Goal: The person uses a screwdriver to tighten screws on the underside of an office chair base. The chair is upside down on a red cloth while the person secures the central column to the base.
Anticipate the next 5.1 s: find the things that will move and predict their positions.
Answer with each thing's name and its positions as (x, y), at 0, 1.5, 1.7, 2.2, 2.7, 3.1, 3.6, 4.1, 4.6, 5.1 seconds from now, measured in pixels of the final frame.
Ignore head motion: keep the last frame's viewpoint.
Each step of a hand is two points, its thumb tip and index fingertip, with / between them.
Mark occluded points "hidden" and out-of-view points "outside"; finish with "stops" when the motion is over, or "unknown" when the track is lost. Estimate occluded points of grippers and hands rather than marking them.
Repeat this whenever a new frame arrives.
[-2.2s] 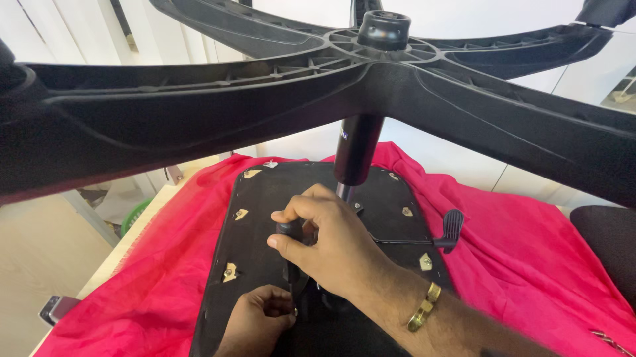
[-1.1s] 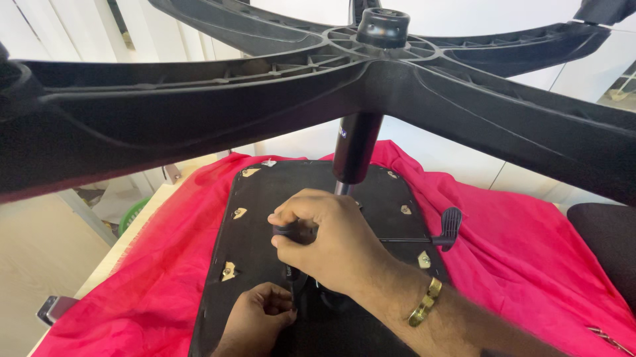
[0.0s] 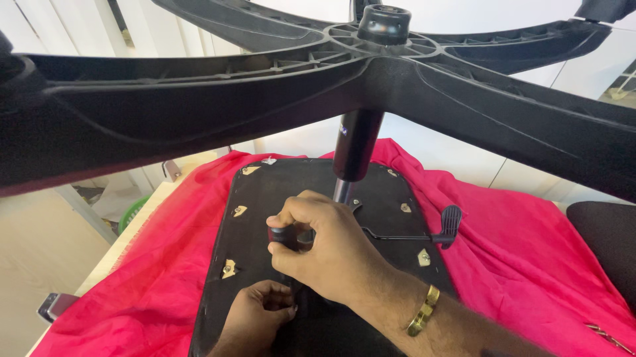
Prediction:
black-handled flathead screwdriver: (287, 264) (291, 258) (291, 260) (291, 263) (293, 262) (293, 262) (297, 261) (294, 269) (295, 272) (303, 264)
right hand: (269, 248)/(278, 233) (284, 234)/(296, 225) (276, 229)/(287, 219) (273, 239)/(289, 222) (285, 237)/(298, 228) (286, 237)/(296, 226) (284, 236)/(293, 220) (284, 244)/(283, 225) (279, 246)/(283, 230) (300, 246)/(305, 221)

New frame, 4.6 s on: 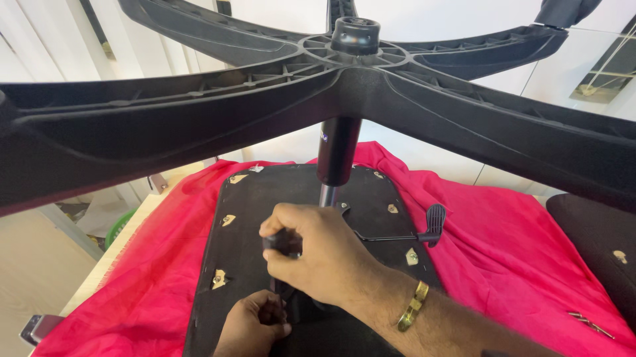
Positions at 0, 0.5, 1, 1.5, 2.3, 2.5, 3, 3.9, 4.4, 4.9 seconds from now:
black-handled flathead screwdriver: (282, 279) (291, 270) (330, 268) (368, 284) (320, 331) (330, 324) (331, 306) (351, 307) (388, 295) (512, 340)
short metal screw: (285, 318) (286, 318) (282, 314) (267, 307) (240, 296) (232, 280) (285, 310) (359, 346) hidden hidden
left hand: (289, 330)/(285, 311) (287, 329)/(288, 312) (282, 324)/(286, 313) (280, 313)/(280, 310) (232, 293)/(234, 284) (222, 285)/(227, 268) (275, 306)/(276, 296) (351, 349)/(349, 342) (341, 330)/(339, 329) (300, 326)/(293, 330)
right hand: (266, 254)/(269, 237) (287, 252)/(292, 227) (354, 250)/(365, 236) (417, 302)/(400, 305) outside/(341, 356) outside (341, 355)/(344, 339) (364, 354)/(365, 328) (387, 340)/(394, 327) outside

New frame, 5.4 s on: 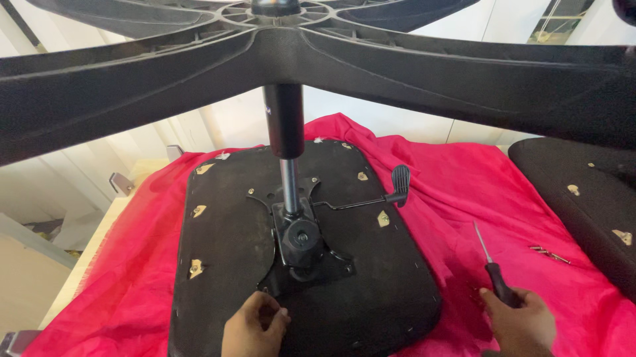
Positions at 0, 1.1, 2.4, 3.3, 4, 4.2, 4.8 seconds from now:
black-handled flathead screwdriver: (493, 271) (412, 274) (316, 259) (267, 278) (266, 276) (255, 267) (239, 254)
left hand: (282, 312)/(276, 313) (251, 309)/(190, 282) (249, 334)/(170, 282) (231, 354)/(178, 317) (215, 356)/(218, 279) (219, 339)/(216, 274) (229, 336)/(233, 274)
right hand: (483, 292)/(501, 298) (411, 302)/(426, 296) (341, 295)/(345, 270) (292, 300)/(294, 276) (285, 290)/(283, 266) (273, 280)/(275, 260) (253, 265)/(255, 245)

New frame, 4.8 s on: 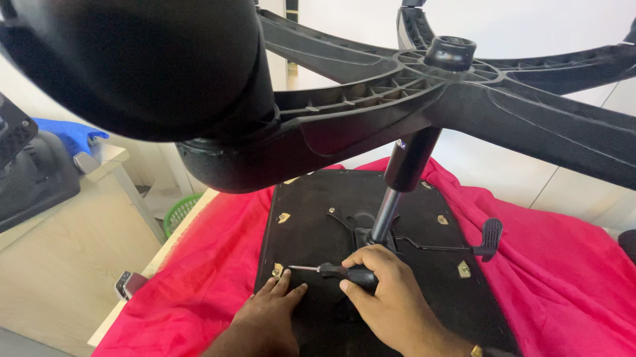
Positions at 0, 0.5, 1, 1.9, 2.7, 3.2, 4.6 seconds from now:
black-handled flathead screwdriver: (332, 271) (323, 269) (319, 260) (313, 260) (317, 258) (313, 258) (308, 246)
left hand: (295, 344)/(304, 284) (294, 352)/(300, 286) (296, 349)/(301, 286) (276, 334)/(273, 267) (287, 339)/(274, 269) (288, 343)/(271, 268) (290, 331)/(262, 270)
right hand: (344, 285)/(349, 267) (332, 282)/(337, 265) (329, 270)/(330, 256) (321, 269)/(320, 256) (325, 268)/(325, 256) (321, 267)/(322, 256) (329, 251)/(327, 249)

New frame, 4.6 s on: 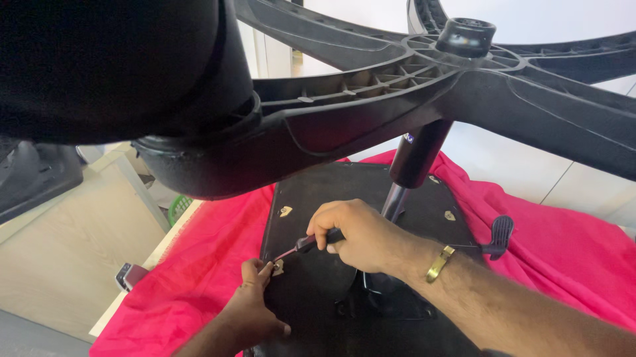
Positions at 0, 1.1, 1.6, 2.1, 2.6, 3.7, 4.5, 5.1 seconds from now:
black-handled flathead screwdriver: (307, 244) (295, 247) (286, 249) (283, 243) (286, 231) (282, 235) (288, 231) (280, 234)
left hand: (289, 329)/(262, 266) (283, 322)/(273, 262) (286, 259)/(280, 256) (284, 256)/(275, 260) (282, 255)/(276, 261) (281, 281)/(274, 261) (283, 306)/(263, 266) (283, 300)/(269, 264)
right hand: (330, 248)/(327, 247) (326, 241)/(321, 247) (309, 244)/(313, 242) (282, 220)/(292, 219) (275, 219)/(291, 216) (280, 228)/(281, 199) (293, 215)/(284, 195) (285, 220)/(269, 199)

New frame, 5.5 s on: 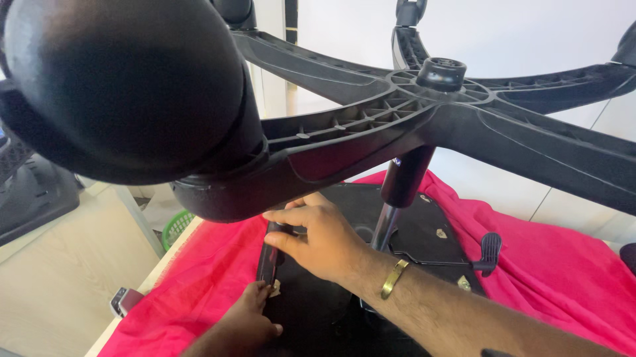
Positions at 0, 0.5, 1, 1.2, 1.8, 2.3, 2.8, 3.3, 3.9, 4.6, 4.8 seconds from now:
left hand: (283, 329)/(266, 287) (283, 326)/(265, 281) (289, 339)/(263, 276) (288, 339)/(264, 281) (287, 338)/(264, 283) (287, 334)/(257, 283) (289, 330)/(261, 280) (287, 331)/(259, 280) (288, 327)/(254, 281) (283, 333)/(259, 286) (288, 334)/(264, 285)
right hand: (272, 238)/(266, 217) (275, 234)/(272, 220) (268, 238)/(272, 230) (274, 239)/(270, 227) (266, 239)/(275, 229) (276, 238)/(275, 227) (269, 240)/(268, 229) (266, 236)/(268, 225) (267, 241)/(275, 230) (268, 237)/(276, 231) (269, 237)/(269, 228)

